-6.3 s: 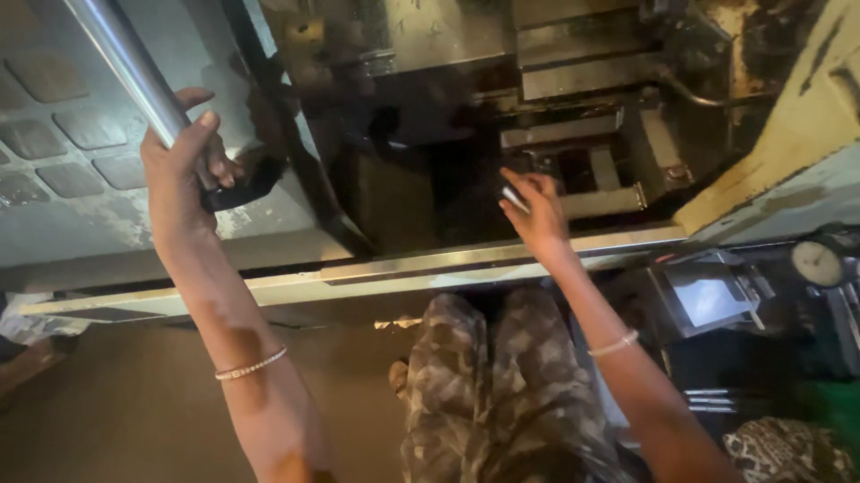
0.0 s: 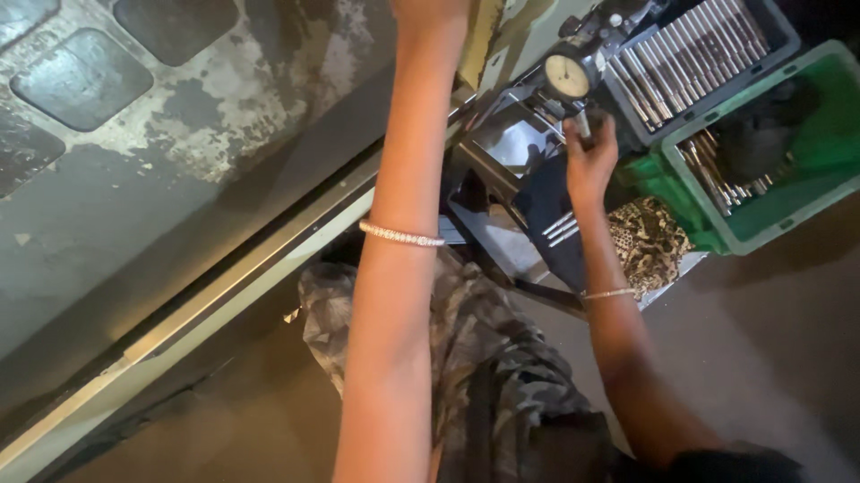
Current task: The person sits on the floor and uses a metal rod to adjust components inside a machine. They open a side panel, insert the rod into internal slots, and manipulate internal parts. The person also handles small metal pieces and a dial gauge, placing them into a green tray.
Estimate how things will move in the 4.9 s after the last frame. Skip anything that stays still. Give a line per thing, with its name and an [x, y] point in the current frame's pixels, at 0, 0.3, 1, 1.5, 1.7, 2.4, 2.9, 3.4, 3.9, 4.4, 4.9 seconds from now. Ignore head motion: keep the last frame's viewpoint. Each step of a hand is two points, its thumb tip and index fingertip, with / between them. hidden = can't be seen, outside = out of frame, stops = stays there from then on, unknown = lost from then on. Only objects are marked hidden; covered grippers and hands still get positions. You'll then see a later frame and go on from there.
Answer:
machined steel rod: [582, 127] [542, 126] [468, 183] [461, 177] [438, 193] [440, 208] [450, 226] [466, 245] [430, 253] [489, 202] [498, 180]
flat metal snap gauge: hidden hidden [439, 187] [449, 206] [444, 208] [442, 220] [453, 228] [458, 235] [413, 197] [399, 209] hidden
brass-coloured U-shaped snap gauge: hidden hidden hidden hidden hidden hidden hidden hidden [415, 229] [445, 220] [465, 212]
right hand: [567, 126]/[579, 122] [546, 133]/[556, 125] [466, 192]/[469, 174] [453, 193]/[453, 190] [463, 186]/[453, 187] [466, 217]/[459, 201] [468, 242]/[465, 236] [466, 264]/[460, 243] [429, 263]/[420, 230] [466, 209]/[466, 210] [483, 189]/[477, 189]

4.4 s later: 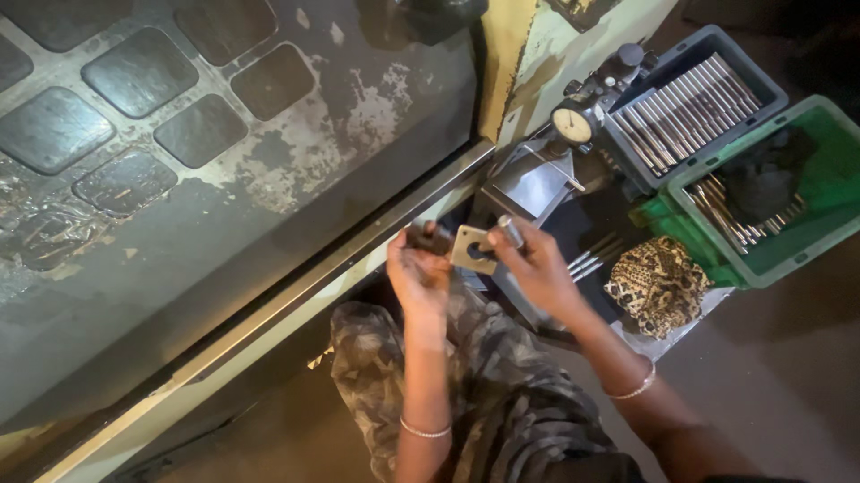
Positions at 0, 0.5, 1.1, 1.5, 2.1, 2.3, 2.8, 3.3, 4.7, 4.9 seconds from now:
machined steel rod: [512, 233] [520, 213] [491, 234] [487, 266] [536, 238] [505, 230] [472, 244] [508, 239] [673, 140] [662, 150]
brass-coloured U-shaped snap gauge: [472, 250] [490, 242] [484, 245] [484, 264] [472, 250] [489, 265] [497, 262] [505, 260] [545, 257] [545, 257]
left hand: [401, 230]/[423, 228] [477, 233]/[494, 243] [465, 239]/[483, 243] [476, 250]/[491, 264] [464, 243]/[475, 256] [473, 249]/[483, 265] [447, 228]/[476, 232] [459, 231]/[486, 217] [489, 244]/[493, 239] [504, 249]/[510, 244]
right hand: [491, 240]/[491, 241] [507, 221]/[500, 222] [511, 244]/[502, 238] [510, 273]/[500, 271] [502, 248]/[503, 251] [491, 242]/[493, 248] [468, 261]/[472, 245] [510, 252]/[517, 243] [654, 132]/[662, 127] [647, 141]/[661, 123]

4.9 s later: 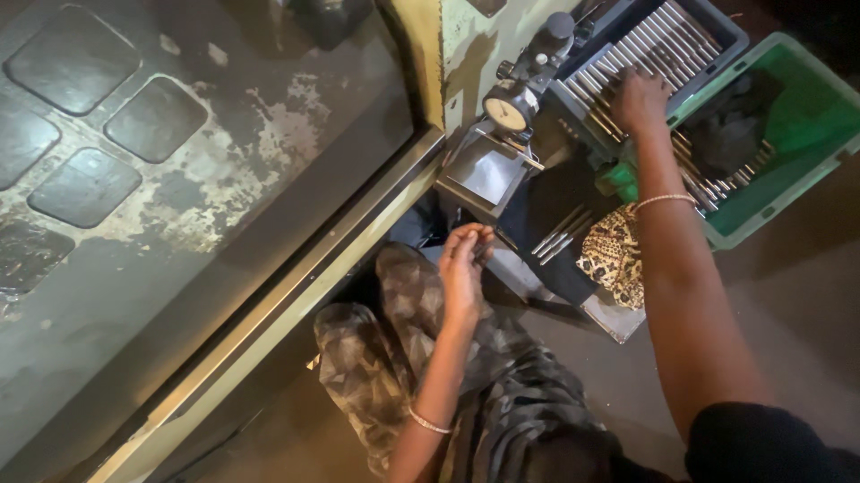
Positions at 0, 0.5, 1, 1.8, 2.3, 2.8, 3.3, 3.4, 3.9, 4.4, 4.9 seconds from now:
bunch of steel rods: hidden hidden [626, 199] [626, 199] [626, 199] [647, 205] [648, 200] [655, 202] [695, 197] [612, 223] [587, 216]
left hand: [470, 235]/[476, 229] [511, 244]/[518, 241] [584, 233]/[592, 234] [583, 246]/[592, 245] [573, 239]/[581, 239] [566, 242]/[575, 241] [568, 240]/[577, 240] [568, 239]/[575, 239] [570, 217]/[592, 213] [539, 261]/[588, 203] [574, 246]/[558, 206]
right hand: [614, 88]/[627, 64] [705, 137]/[703, 130] [610, 200]/[620, 180] [592, 191]/[612, 175] [598, 192]/[616, 174] [623, 204]/[623, 183] [622, 189]/[637, 181] [636, 172]/[650, 166] [746, 164]/[741, 168] [630, 190]/[622, 191] [609, 188]/[603, 191]

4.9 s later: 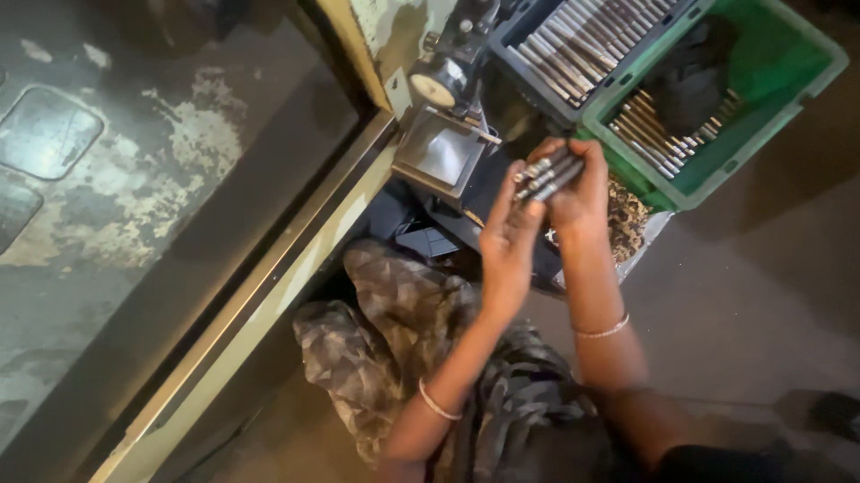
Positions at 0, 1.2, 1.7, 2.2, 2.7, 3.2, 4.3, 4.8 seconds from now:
bunch of steel rods: [548, 176] [482, 167] stops
steel rod with stepped end: hidden [534, 175] [470, 217] [428, 257] [361, 269] [266, 289] [4, 109] [3, 112]
left hand: [536, 209]/[517, 170] [502, 213]/[507, 201] [441, 216]/[445, 187] [428, 262]/[422, 234] [277, 272]/[293, 235] [110, 304]/[75, 247] outside outside
right hand: [571, 142]/[566, 146] [513, 179]/[508, 183] [444, 221]/[450, 206] [417, 250]/[403, 234] [349, 295]/[329, 271] [213, 296]/[185, 293] outside outside

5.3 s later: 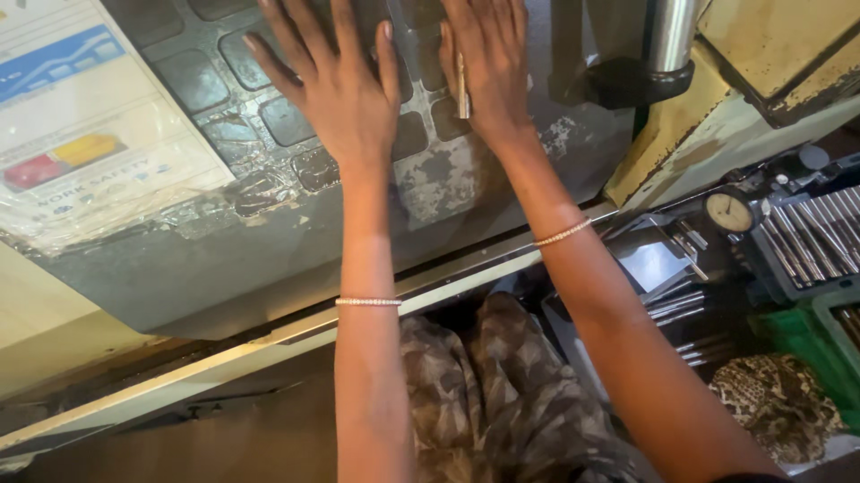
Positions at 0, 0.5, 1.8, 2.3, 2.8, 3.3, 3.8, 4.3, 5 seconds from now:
right hand: [446, 26]/outside [447, 26]/outside [447, 31]/[449, 12] [451, 36]/[449, 18] [450, 37]/[445, 14] [450, 40]/[443, 11] [448, 42]/[443, 12] [450, 47]/[446, 17] [452, 54]/[447, 27]

